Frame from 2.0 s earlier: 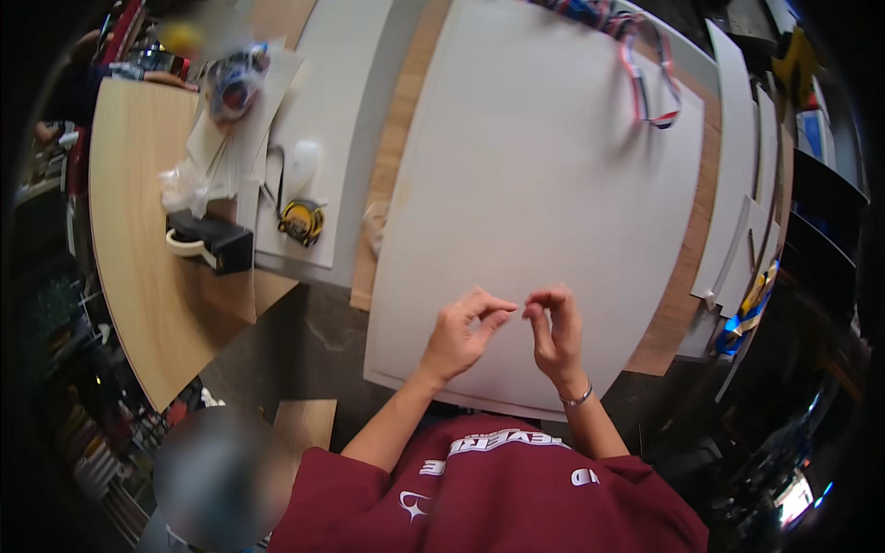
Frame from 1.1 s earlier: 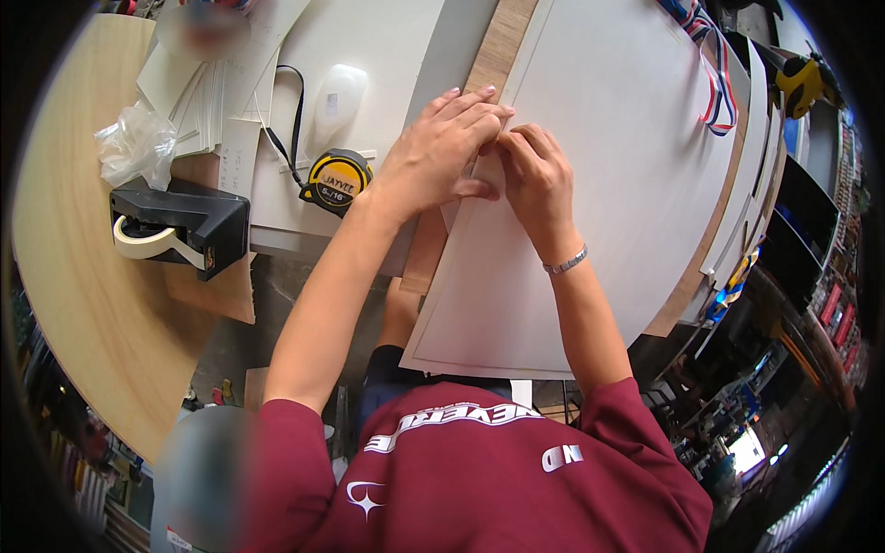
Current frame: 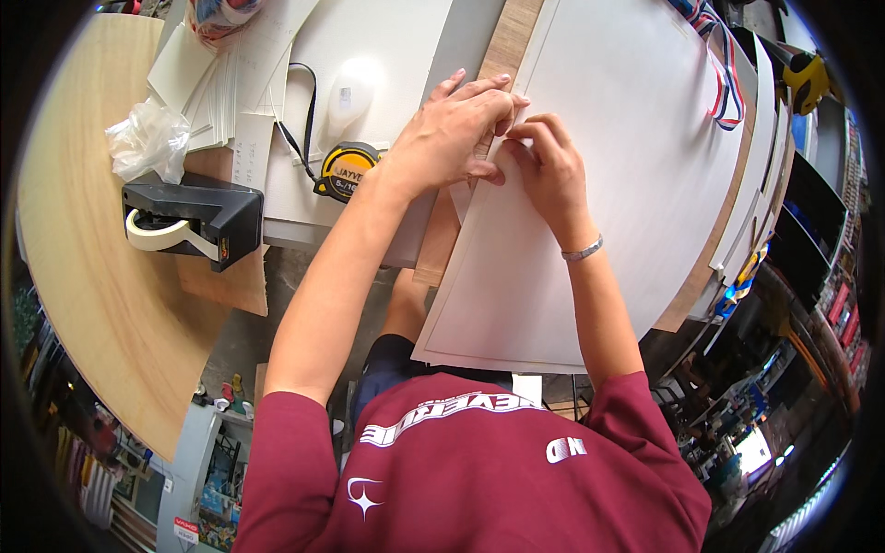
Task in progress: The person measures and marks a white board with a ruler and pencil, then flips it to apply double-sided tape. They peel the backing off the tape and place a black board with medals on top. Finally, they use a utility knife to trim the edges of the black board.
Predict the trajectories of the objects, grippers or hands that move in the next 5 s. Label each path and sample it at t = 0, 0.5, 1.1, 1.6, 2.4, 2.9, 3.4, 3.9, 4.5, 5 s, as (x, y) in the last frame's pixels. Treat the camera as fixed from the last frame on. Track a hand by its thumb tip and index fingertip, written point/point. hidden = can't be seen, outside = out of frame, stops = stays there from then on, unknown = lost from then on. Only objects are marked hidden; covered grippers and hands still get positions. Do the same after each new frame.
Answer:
short strip of masking tape: hidden hidden hidden (513, 131) (514, 167) hidden hidden hidden hidden hidden
left hand: (495, 171)/(497, 130) (496, 172)/(513, 112) (496, 170)/(517, 106) (498, 168)/(499, 124) (501, 170)/(507, 120) (582, 296)/(568, 294) (480, 370)/(469, 391) (517, 348)/(519, 342) (518, 340)/(524, 337) (518, 341)/(525, 336)
right hand: (513, 141)/(514, 131) (517, 130)/(513, 123) (517, 129)/(515, 122) (520, 137)/(518, 132) (535, 169)/(535, 169) (563, 299)/(573, 302) (547, 368)/(553, 364) (539, 352)/(546, 350) stops

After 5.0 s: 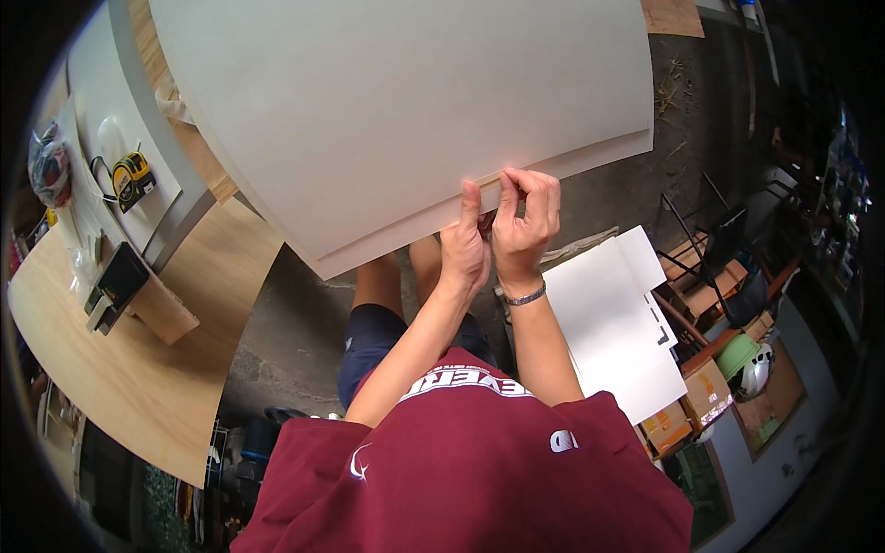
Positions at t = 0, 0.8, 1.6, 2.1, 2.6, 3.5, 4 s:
short strip of masking tape: (488, 180) (488, 180) (486, 179) (487, 180) (480, 201) hidden hidden
left hand: (460, 183)/(482, 173) (458, 183)/(476, 179) (455, 181)/(479, 179) (457, 183)/(487, 184) (461, 185)/(496, 211) (266, 16)/(296, 5) unknown
right hand: (505, 174)/(511, 168) (511, 170)/(516, 170) (512, 170)/(518, 175) (510, 180)/(516, 180) (488, 217)/(493, 219) (352, 13)/outside unknown

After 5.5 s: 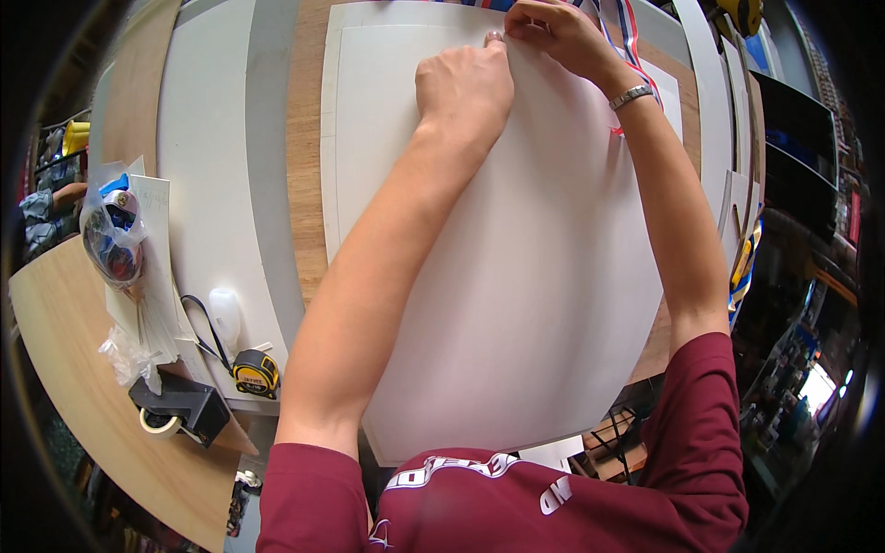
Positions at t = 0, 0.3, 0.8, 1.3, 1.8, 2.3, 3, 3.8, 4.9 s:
large board, white on one side and black with medals on the other: (505, 221) (505, 221) (505, 221) (505, 221) (505, 221) (505, 221) (505, 221) (482, 227) (498, 259)
crumpled piece of masking tape: (503, 36) (503, 35) (508, 36) (544, 171) (561, 344) hidden hidden hidden hidden
left hand: (480, 64)/(488, 50) (480, 63)/(489, 50) (481, 61)/(488, 47) (479, 59)/(487, 40) (560, 306)/(600, 304) (562, 417)/(554, 384) (468, 390)/(471, 388) (464, 381)/(462, 380) (488, 396)/(491, 394)
right hand: (517, 31)/(515, 26) (514, 31)/(514, 27) (525, 34)/(521, 30) (591, 1)/outside (569, 349)/(576, 341) (670, 323)/(668, 323) (702, 241)/(701, 237) (571, 402)/(575, 395) (520, 419)/(509, 410)

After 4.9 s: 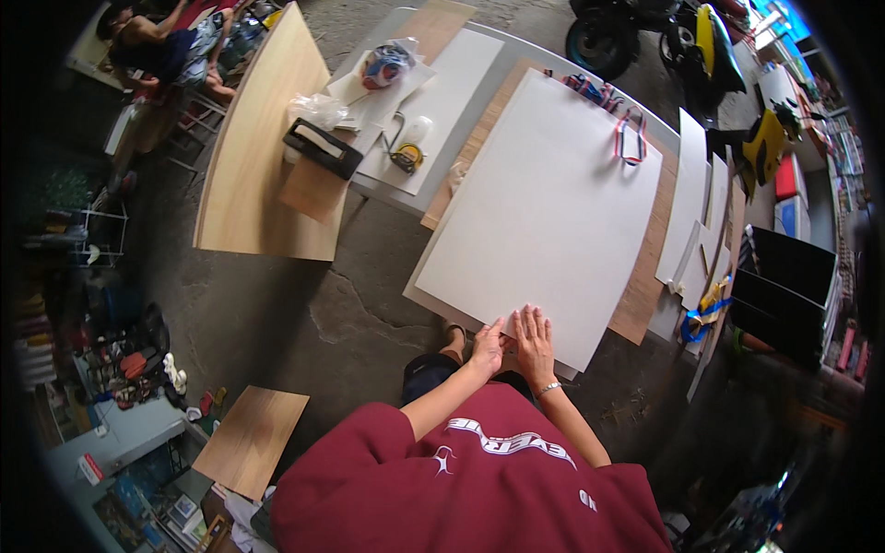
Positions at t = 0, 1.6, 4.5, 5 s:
large board, white on one side and black with medals on the other: (546, 214) (567, 160) hidden (794, 143)
white mat board with cut-out windows: (449, 311) (508, 273) (317, 82) (121, 218)
left hand: (499, 318)/(500, 320) (549, 208)/(580, 206) unknown
right hand: (519, 338)/(518, 311) (636, 261)/(624, 241) unknown

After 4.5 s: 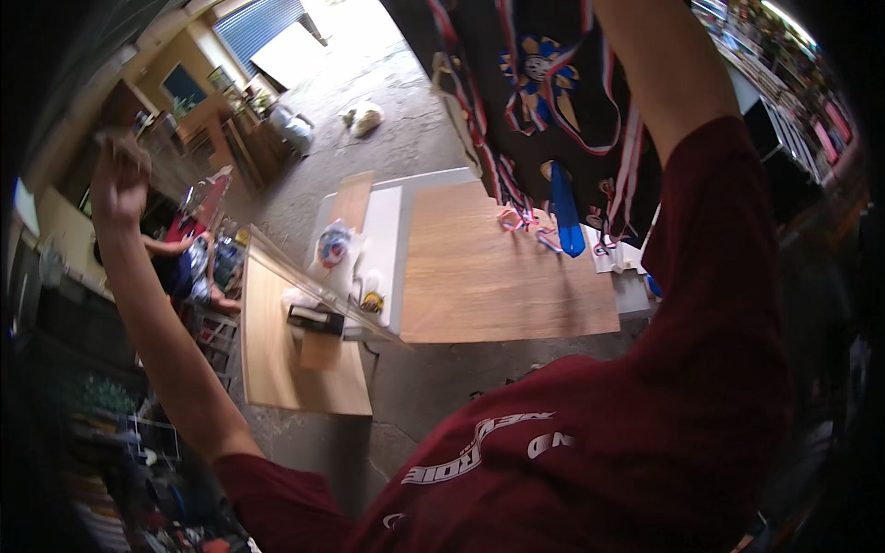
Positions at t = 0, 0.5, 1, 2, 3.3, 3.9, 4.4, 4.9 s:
large board, white on one side and black with medals on the other: (546, 83) (483, 112) (346, 175) (476, 263) stops
white mat board with cut-out windows: (283, 263) (181, 372) (134, 445) (203, 526) outside outside (629, 259) (629, 259)
right hand: outside outside (347, 41)/(354, 40) (587, 213)/(593, 212) outside outside outside (595, 396)/(599, 391)

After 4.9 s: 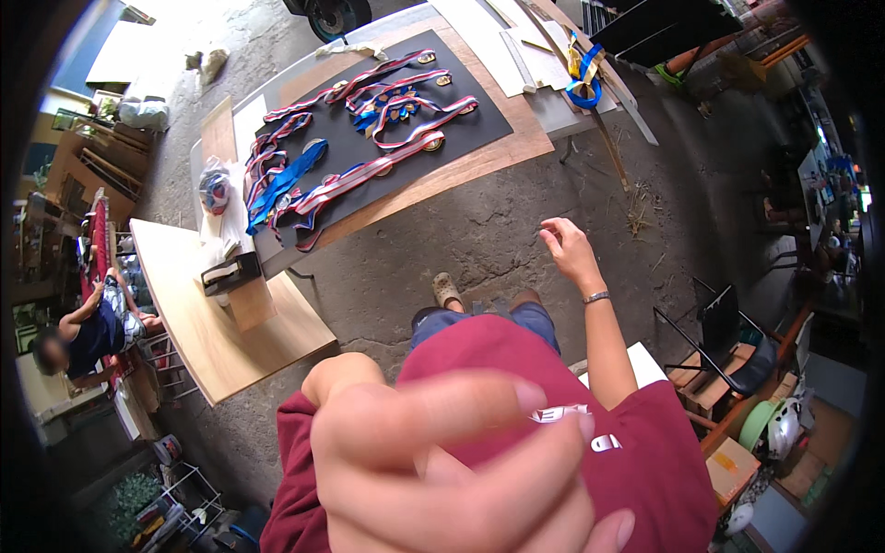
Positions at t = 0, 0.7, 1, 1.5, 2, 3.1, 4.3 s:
large board, white on one side and black with medals on the other: (366, 138) (366, 138) (366, 138) (366, 138) (397, 117) (402, 104) (395, 111)
long white board strip: (477, 35) (477, 35) (479, 40) (476, 35) (503, 42) (544, 28) (462, 61)
sheet of paper with notes: (542, 53) (533, 39) (525, 23) outside stops
left hand: (626, 535)/(670, 505) (449, 129)/(446, 130) (507, 72)/(486, 75) (475, 54)/(478, 60) (495, 115)/(496, 97) (498, 87)/(502, 74) (493, 116)/(496, 101)
right hand: (545, 231)/(546, 224) (520, 84)/(533, 75) (534, 77)/(539, 68) (519, 61)/(525, 60) (535, 46)/(537, 49) (582, 53)/(585, 56) (520, 120)/(522, 111)

